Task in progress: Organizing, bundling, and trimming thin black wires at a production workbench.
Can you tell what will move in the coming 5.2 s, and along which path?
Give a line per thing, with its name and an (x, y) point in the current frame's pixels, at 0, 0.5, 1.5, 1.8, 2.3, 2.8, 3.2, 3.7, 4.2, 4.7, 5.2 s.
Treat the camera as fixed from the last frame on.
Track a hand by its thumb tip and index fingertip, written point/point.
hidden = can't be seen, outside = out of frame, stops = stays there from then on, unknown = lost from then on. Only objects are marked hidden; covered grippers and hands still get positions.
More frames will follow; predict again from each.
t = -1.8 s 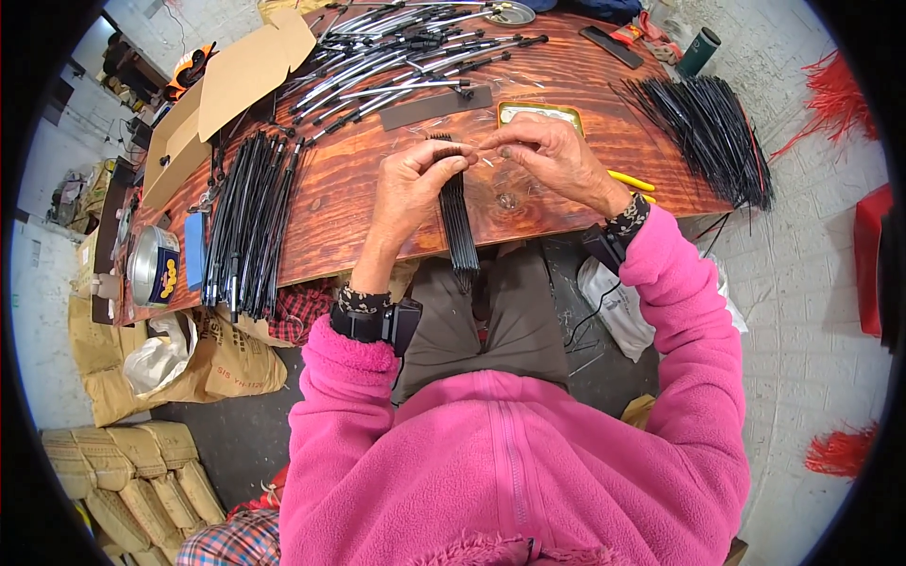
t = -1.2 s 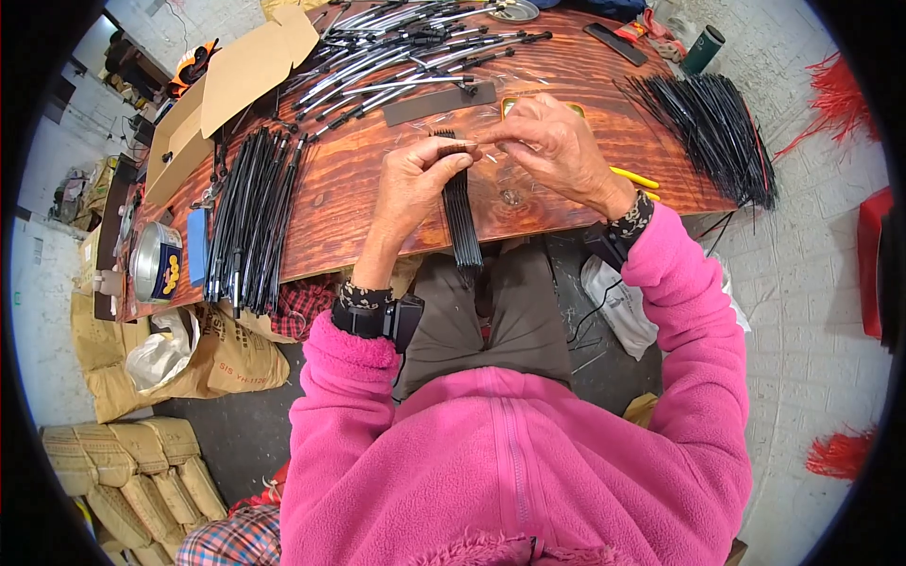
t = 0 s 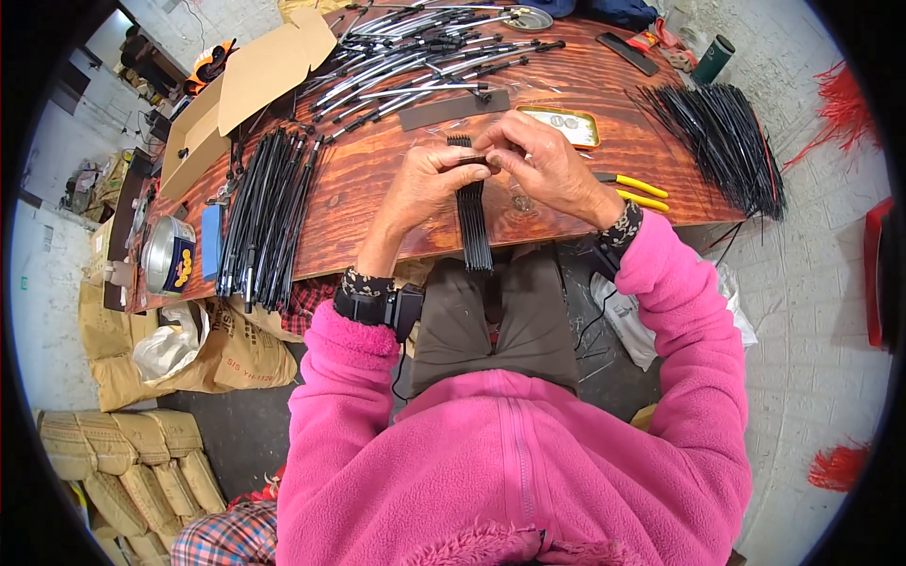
bundle of black umbrella ribs: (471, 207) (474, 215) (466, 214) (468, 218) (467, 215) (474, 235) (476, 245) (485, 250) (484, 245) (482, 246) (485, 256)
thin silver wire: (478, 157) (469, 166) (468, 167) (462, 166) (468, 175) (485, 203) (490, 216) (497, 215) (509, 217) (473, 217) (479, 210)
left hand: (481, 171)/(487, 161) (489, 195)/(495, 184) (478, 199)/(484, 195) (475, 199)/(487, 200) (478, 202)/(488, 198) (485, 225)/(493, 220) (489, 238)/(497, 231) (492, 241)/(498, 234) (495, 239)/(498, 233) (494, 237)/(498, 227) (493, 237)/(488, 224)
right hand: (496, 153)/(489, 145) (485, 171)/(476, 160) (527, 157)/(519, 140) (567, 137)/(566, 131) (554, 130)/(558, 130) (563, 121)/(561, 119) (561, 124)/(560, 122) (501, 171)/(493, 164) (499, 181)/(484, 174) (480, 178)/(474, 176) (465, 195)/(462, 203)

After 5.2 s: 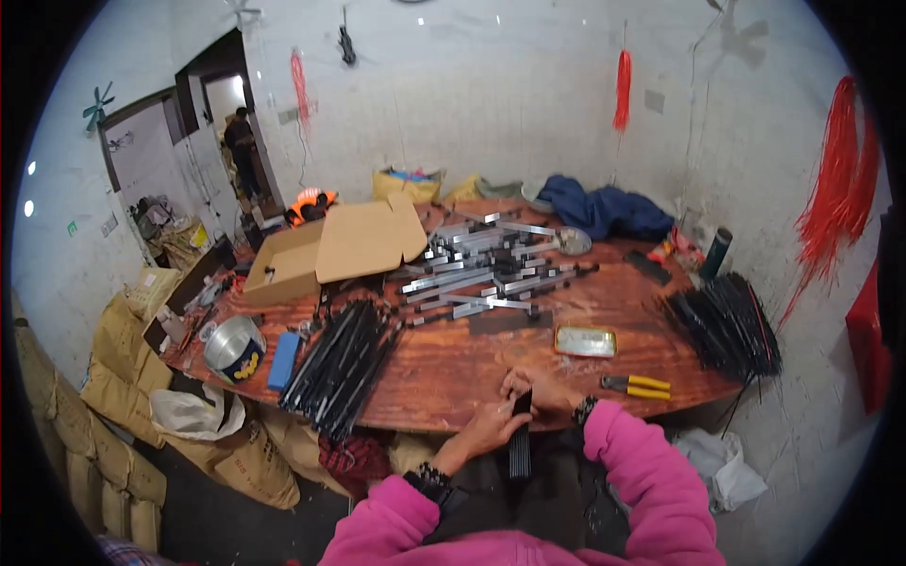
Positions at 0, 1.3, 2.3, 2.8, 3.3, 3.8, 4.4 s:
thin silver wire: (520, 396) (518, 389) (504, 398) (499, 385) (501, 381) (489, 387) (482, 389)
left hand: (528, 418)/(525, 408) (525, 410)/(525, 406) (514, 421)/(518, 419) (514, 418)/(519, 413) (513, 418)/(518, 411) (509, 419)/(512, 417) (509, 420)/(510, 420)
right hand: (510, 384)/(507, 390) (546, 361)/(544, 354) (511, 371)/(507, 375) (513, 373)/(509, 376) (527, 365)/(523, 368) (533, 374)/(535, 369) (530, 374)/(530, 369)

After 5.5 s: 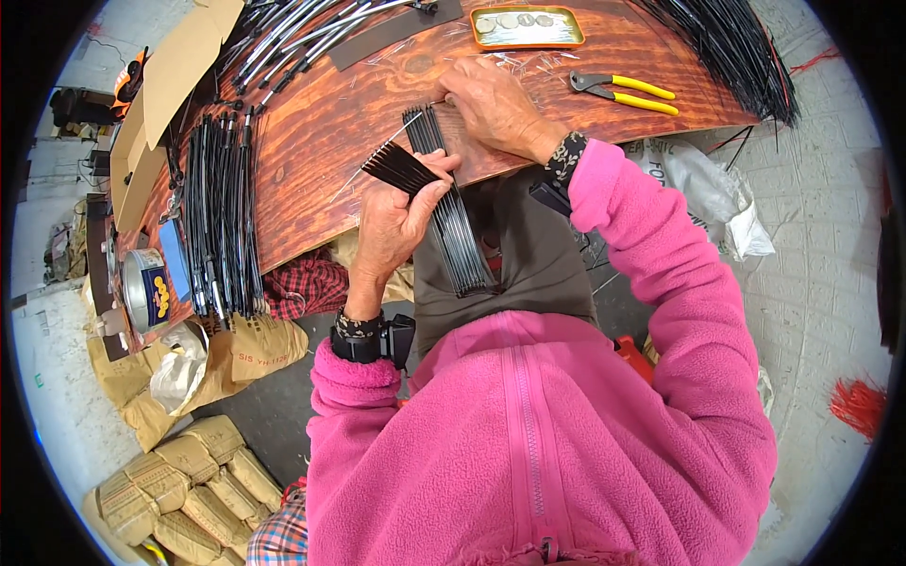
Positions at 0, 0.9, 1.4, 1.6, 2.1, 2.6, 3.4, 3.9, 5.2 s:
left hand: (443, 181)/(446, 179) (444, 184)/(445, 179) (444, 184)/(446, 180) (444, 184)/(447, 180) (446, 184)/(444, 181) (442, 181)/(435, 147) (442, 181)/(439, 152) (442, 181)/(440, 151) (447, 184)/(446, 175)
right hand: (457, 97)/(447, 92) (451, 102)/(440, 92) (445, 100)/(432, 94) (445, 97)/(429, 94) (443, 108)/(420, 98) (444, 100)/(429, 93) stops

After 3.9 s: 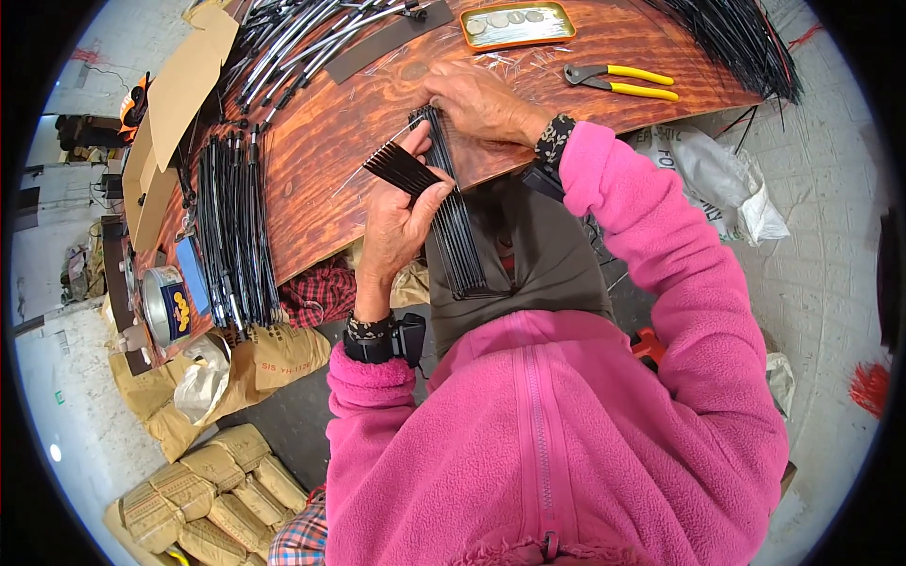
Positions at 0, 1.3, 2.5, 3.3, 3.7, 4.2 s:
bundle of black umbrella ribs: (447, 202) (448, 203) (449, 205) (457, 208) (460, 212) (464, 216)
thin silver wire: (377, 154) (372, 154) (374, 154) (415, 149) (420, 148) (417, 180)
left hand: (445, 185)/(441, 155) (450, 188)/(448, 179) (449, 188)/(447, 181) (460, 193)/(457, 174) (467, 196)/(464, 174) (465, 208)/(467, 201)
right hand: (439, 97)/(430, 94) (441, 104)/(424, 96) (445, 102)/(429, 97) (451, 114)/(421, 111) (463, 110)/(439, 105) (462, 107)/(457, 102)

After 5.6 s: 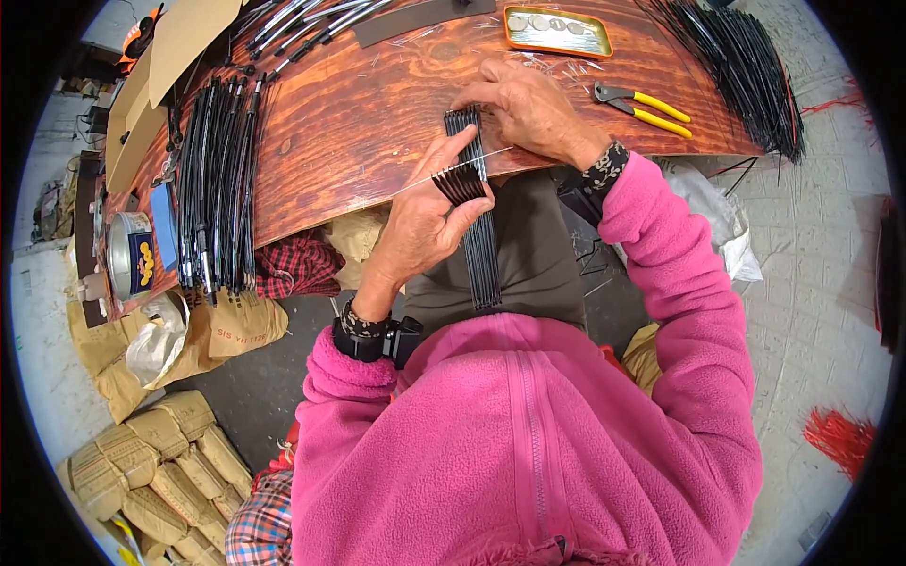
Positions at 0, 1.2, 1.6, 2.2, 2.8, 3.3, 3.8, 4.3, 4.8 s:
thin silver wire: (453, 168) (444, 165) (442, 176) (441, 168) (444, 160) (448, 142) (452, 134) (451, 132) (472, 116)
thin silver wire: hidden hidden hidden hidden hidden (452, 108) (479, 106) stops
left hand: (489, 207)/(479, 193) (488, 206)/(481, 194) (487, 207)/(482, 194) (489, 205)/(482, 192) (490, 202)/(485, 189) (489, 196)/(486, 184) (488, 191)/(489, 171) (484, 190)/(481, 174) (485, 186)/(472, 172)
right hand: (491, 106)/(465, 97) (486, 107)/(463, 99) (479, 116)/(457, 106) (474, 116)/(457, 105) (477, 102)/(452, 88) (486, 94)/(477, 81) (485, 162)/(462, 143) (473, 149)/(441, 143) (473, 147)/(452, 145)

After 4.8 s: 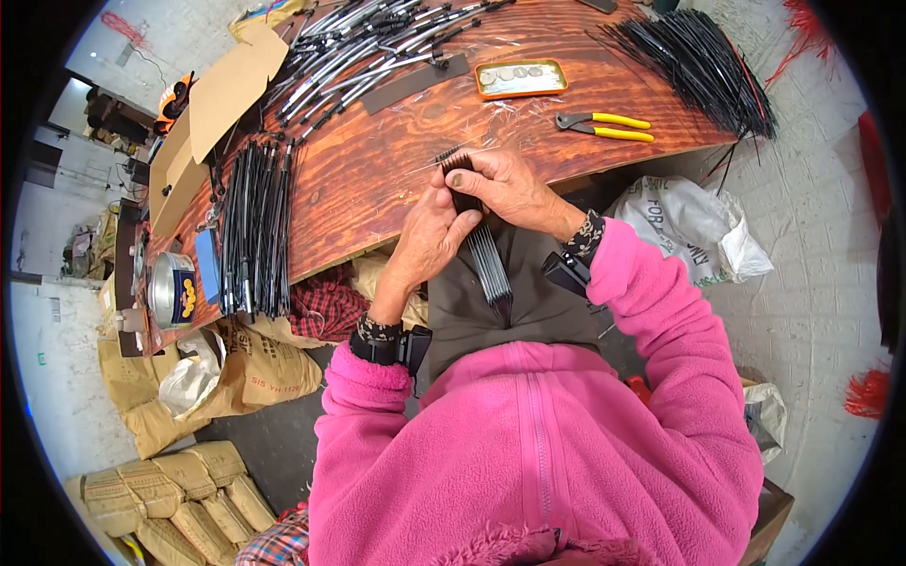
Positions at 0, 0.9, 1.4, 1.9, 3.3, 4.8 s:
bundle of black umbrella ribs: (476, 229) (489, 221) (479, 201) (471, 171) (477, 204) (463, 147)
thin silver wire: (453, 157) (484, 154) (460, 107) (431, 98) (444, 102) hidden
left hand: (473, 214)/(464, 206) (460, 225)/(480, 197) (448, 195)/(460, 177) (444, 184)/(453, 168) (443, 198)/(448, 170) (453, 180)/(439, 154)
right hand: (452, 178)/(438, 180) (461, 186)/(444, 184) (453, 152)/(440, 150) (441, 149)/(421, 148) (451, 168)/(437, 180) (439, 105)/(420, 132)

